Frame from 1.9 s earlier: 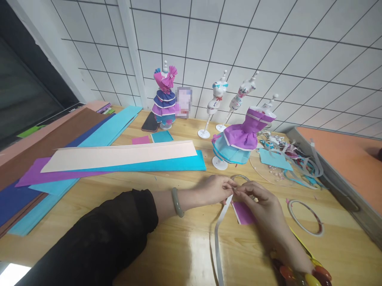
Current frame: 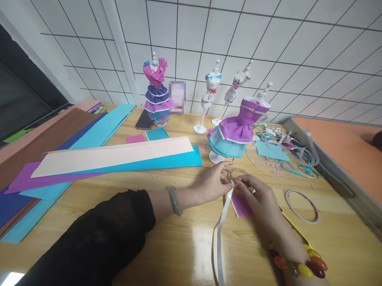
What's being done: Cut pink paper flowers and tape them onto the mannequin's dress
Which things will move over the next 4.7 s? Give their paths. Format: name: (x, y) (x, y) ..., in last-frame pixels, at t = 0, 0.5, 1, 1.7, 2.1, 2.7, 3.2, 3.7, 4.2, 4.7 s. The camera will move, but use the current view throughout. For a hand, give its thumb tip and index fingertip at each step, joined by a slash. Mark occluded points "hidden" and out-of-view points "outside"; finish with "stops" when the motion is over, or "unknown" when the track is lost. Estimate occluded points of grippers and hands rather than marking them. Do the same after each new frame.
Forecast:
long white ribbon strip: (219, 233) (216, 234) (223, 232) (229, 233) (228, 236) (223, 237) (221, 236) (221, 238) (239, 244) (227, 245)
yellow-handled snips: (295, 228) (295, 228) (287, 219) (278, 210) (262, 197) (244, 188) (244, 187) (243, 190) (251, 200) (239, 206)
left hand: (237, 187)/(234, 165) (235, 187)/(236, 166) (235, 182)/(231, 159) (237, 183)/(229, 159) (237, 187)/(232, 159) (238, 193)/(239, 161) (238, 193)/(239, 162) (236, 193)/(238, 161) (231, 186)/(235, 161) (232, 190)/(250, 174)
right hand: (238, 183)/(234, 183) (239, 182)/(232, 183) (246, 179)/(241, 171) (289, 230)/(286, 232) (268, 202)/(262, 201) (248, 189)/(244, 194) (248, 187)/(247, 197) (247, 196)/(245, 193) (252, 207)/(248, 198) (246, 216)/(237, 202)

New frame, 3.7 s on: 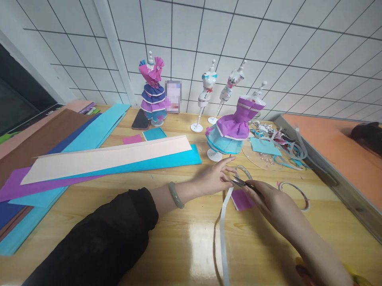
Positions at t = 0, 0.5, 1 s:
long white ribbon strip: (223, 231) (240, 236) (229, 238)
yellow-handled snips: (243, 184) (251, 193) (240, 199)
left hand: (235, 188)/(235, 158) (230, 182)/(233, 158) (231, 185)/(247, 169)
right hand: (246, 190)/(244, 187) (251, 200)/(246, 192) (245, 208)/(237, 196)

